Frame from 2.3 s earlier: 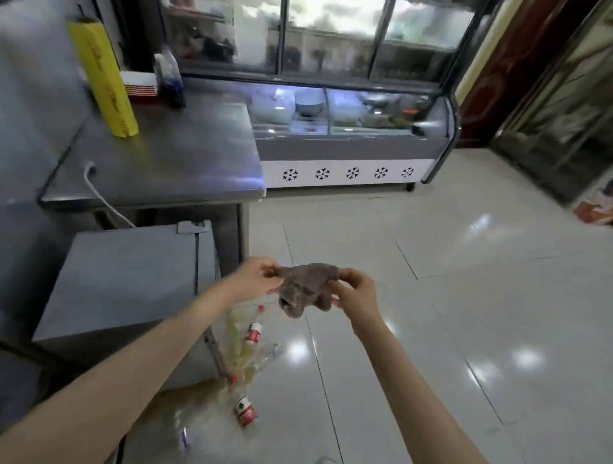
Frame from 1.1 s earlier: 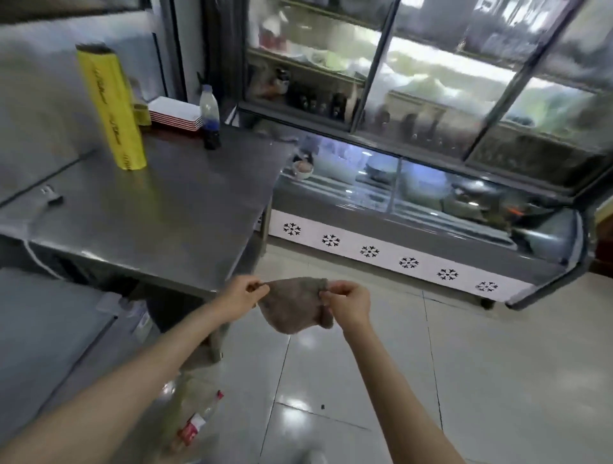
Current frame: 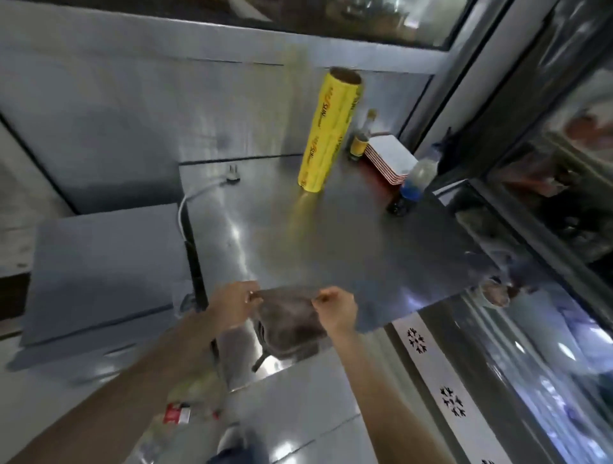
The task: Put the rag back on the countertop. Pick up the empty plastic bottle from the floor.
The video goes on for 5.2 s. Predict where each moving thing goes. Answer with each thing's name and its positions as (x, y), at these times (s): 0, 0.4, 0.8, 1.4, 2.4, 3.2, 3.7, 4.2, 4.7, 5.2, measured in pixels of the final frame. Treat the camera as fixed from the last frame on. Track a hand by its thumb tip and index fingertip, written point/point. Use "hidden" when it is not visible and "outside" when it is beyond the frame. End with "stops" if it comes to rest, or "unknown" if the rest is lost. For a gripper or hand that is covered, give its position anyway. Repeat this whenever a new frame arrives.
red-label plastic bottle with red cap: (182, 413) (182, 413) (182, 413) (182, 413) (182, 413) (182, 413) (183, 414) (184, 414) (179, 429) (200, 420)
clear blue-label plastic bottle with white cap: (147, 449) (147, 449) (147, 449) (147, 449) (147, 449) (147, 449) (149, 445) (142, 454) outside outside
left hand: (260, 299)/(257, 299) (266, 298)/(256, 298) (241, 321)/(237, 309) (127, 435)/(123, 423) outside (151, 451)/(131, 449) (158, 437)/(129, 446) (148, 448)/(123, 455) outside (130, 460)/(100, 453)
right hand: (314, 298)/(314, 296) (308, 299)/(302, 278) (296, 317)/(288, 294) (211, 411)/(201, 390) (171, 446)/(169, 428) (185, 430)/(186, 410) (185, 426)/(185, 404) (183, 428)/(187, 409) (173, 449)/(179, 426) (191, 443)/(201, 416)

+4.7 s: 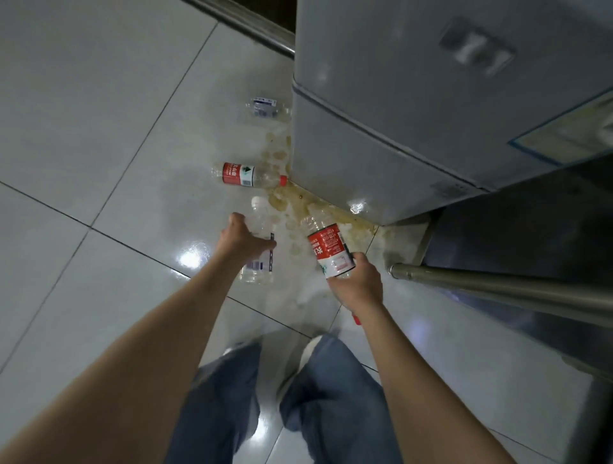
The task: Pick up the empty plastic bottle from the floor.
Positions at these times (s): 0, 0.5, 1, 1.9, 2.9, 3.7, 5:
red-label plastic bottle with red cap: (334, 260) (419, 301) outside hidden hidden hidden hidden
clear blue-label plastic bottle with white cap: (259, 243) (292, 253) (305, 362) hidden hidden hidden hidden
left hand: (274, 241)/(246, 219) (324, 263)/(287, 211) (360, 421)/(338, 272) unknown
right hand: (324, 276)/(342, 259) (404, 326)/(431, 300) outside unknown

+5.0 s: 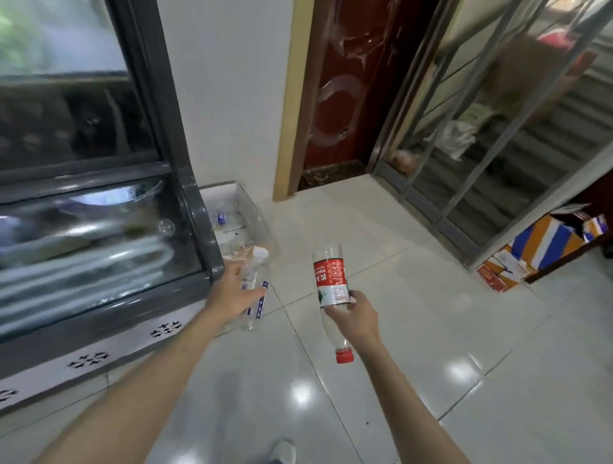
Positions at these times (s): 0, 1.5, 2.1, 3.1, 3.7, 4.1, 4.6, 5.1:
red-label plastic bottle with red cap: (332, 296) (295, 162) (265, 169) (241, 218) (244, 236) stops
clear blue-label plastic bottle with white cap: (252, 289) (253, 158) (237, 171) (225, 220) (228, 241) (227, 235) stops
left hand: (267, 289)/(247, 271) (256, 163)/(244, 160) (238, 173)/(222, 174) (229, 224)/(219, 226) (235, 243)/(223, 247) (232, 240)/(222, 243) (228, 216)/(219, 216) (237, 194)/(226, 193)
right hand: (326, 304)/(343, 292) (293, 162)/(298, 160) (265, 170)/(269, 168) (239, 220)/(244, 217) (241, 238)/(247, 236) (245, 235)/(250, 230) (243, 210)/(248, 206) (255, 190)/(259, 185)

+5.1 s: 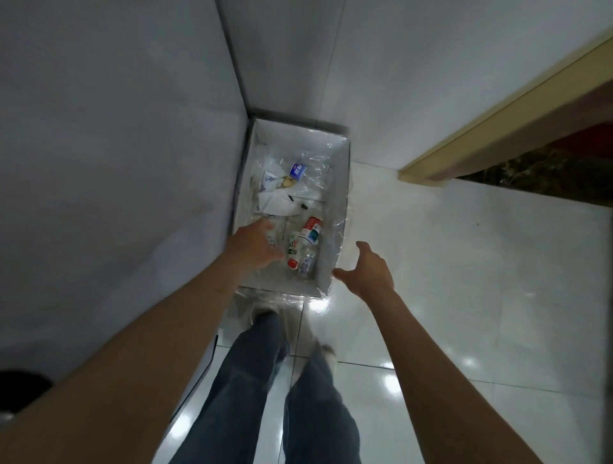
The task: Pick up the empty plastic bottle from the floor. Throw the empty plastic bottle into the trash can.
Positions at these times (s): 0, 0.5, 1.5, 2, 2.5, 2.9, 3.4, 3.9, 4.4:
left hand: (287, 255)/(273, 227) (310, 337)/(287, 291) outside outside unknown
right hand: (332, 266)/(357, 242) (378, 352)/(405, 298) outside outside unknown

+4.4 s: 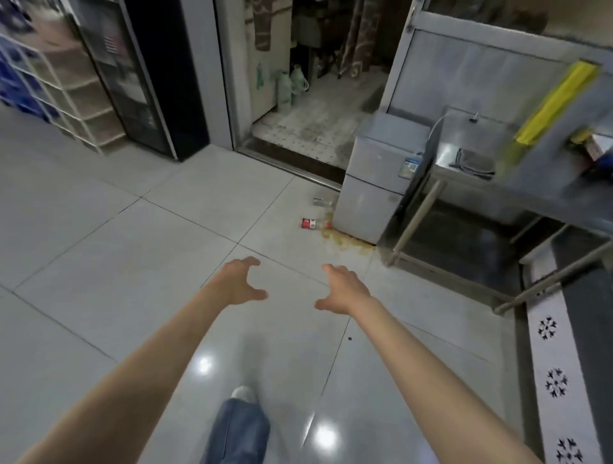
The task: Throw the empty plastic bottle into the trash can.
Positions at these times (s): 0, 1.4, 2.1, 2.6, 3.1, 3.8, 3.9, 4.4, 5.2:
red-label plastic bottle with red cap: (313, 224) (313, 224) (313, 224) (313, 224) (313, 224) (313, 224) (313, 224) (311, 212) (304, 168)
small clear blue-label plastic bottle with white cap: (322, 202) (322, 202) (322, 202) (322, 202) (322, 202) (324, 202) (324, 203) (322, 194) (323, 153)
left hand: (267, 293)/(257, 261) (267, 115)/(266, 110) (305, 107)/(312, 103) (317, 121)/(327, 122) (313, 166)/(323, 168) (318, 202)/(328, 197) (318, 203)/(328, 198) (317, 192)/(327, 189) (315, 147)/(328, 147)
right hand: (314, 302)/(324, 266) (288, 132)/(298, 127) (311, 118)/(327, 118) (316, 130)/(330, 135) (310, 176)/(323, 183) (314, 217)/(323, 223) (314, 219)/(323, 224) (312, 206)/(321, 211) (305, 159)/(317, 167)

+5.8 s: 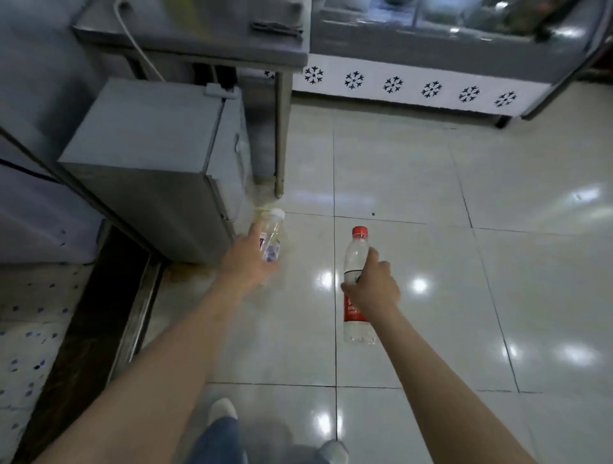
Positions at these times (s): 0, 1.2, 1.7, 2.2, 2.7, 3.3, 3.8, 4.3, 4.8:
red-label plastic bottle with red cap: (358, 286) outside outside outside outside outside outside outside outside
small clear blue-label plastic bottle with white cap: (269, 240) outside outside outside outside outside outside outside outside
left hand: (277, 254)/(262, 225) outside outside outside outside outside outside outside outside
right hand: (344, 282)/(370, 249) outside outside outside outside outside outside outside outside

